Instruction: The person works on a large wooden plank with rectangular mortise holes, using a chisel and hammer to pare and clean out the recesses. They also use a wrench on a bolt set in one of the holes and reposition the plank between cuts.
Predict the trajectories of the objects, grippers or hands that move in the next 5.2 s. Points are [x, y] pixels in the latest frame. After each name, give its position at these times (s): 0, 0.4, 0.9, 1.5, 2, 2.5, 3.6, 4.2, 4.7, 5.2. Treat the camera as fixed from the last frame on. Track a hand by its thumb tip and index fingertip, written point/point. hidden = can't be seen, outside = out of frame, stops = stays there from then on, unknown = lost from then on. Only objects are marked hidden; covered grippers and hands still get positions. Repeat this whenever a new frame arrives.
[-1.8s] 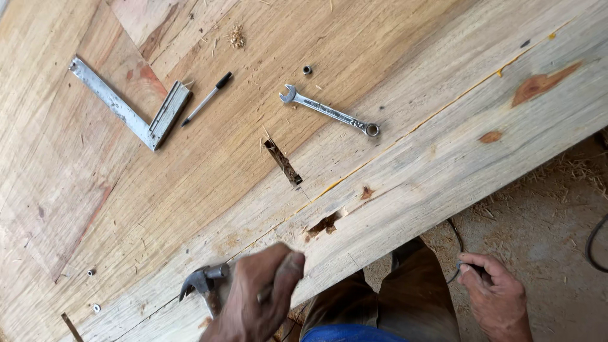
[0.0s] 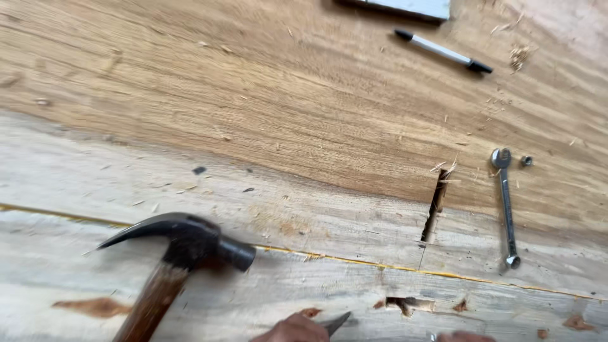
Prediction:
thin steel chisel: [333, 326] outside outside outside [391, 310] [372, 332] [374, 321] [360, 325] [385, 324] [394, 331]
small steel hex nut: [526, 161] [526, 161] [526, 161] [526, 161] [526, 161] [526, 161] [526, 161] [478, 250] [402, 301] [396, 301]
small metal washer: hidden [407, 293] [405, 280] hidden hidden hidden hidden hidden hidden hidden
left hand: [313, 319]/[318, 327] [310, 341]/[324, 341] [323, 340]/[331, 338] [319, 323]/[332, 328] [411, 301]/[397, 305] [399, 319]/[395, 316] outside/[361, 337] outside outside outside

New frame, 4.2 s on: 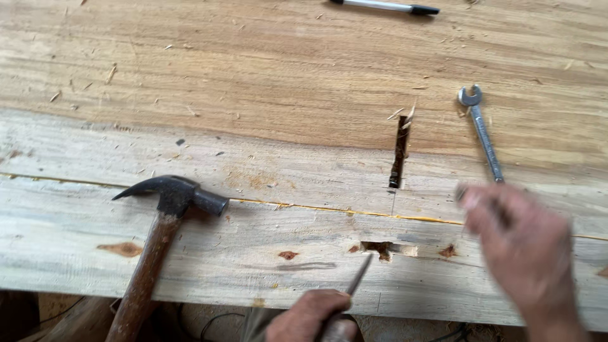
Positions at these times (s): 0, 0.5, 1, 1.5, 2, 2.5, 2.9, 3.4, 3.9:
thin steel chisel: [356, 280] [382, 279] [386, 283] [387, 274] stops
small steel hex nut: [461, 193] [385, 249] [381, 251] [379, 245] stops
left hand: [352, 315]/[344, 298] [393, 335]/[378, 306] [396, 329]/[388, 299] [408, 319]/[390, 288] [412, 320]/[389, 288] [407, 309]/[391, 286] [417, 320]/[392, 290] stops
right hand: [473, 201]/[471, 196] [394, 255]/[395, 245] [395, 258]/[393, 244] [403, 264]/[400, 247] [415, 283]/[397, 250] [409, 282]/[396, 248] [406, 283]/[394, 247] [410, 281]/[398, 247] [405, 285]/[396, 247]

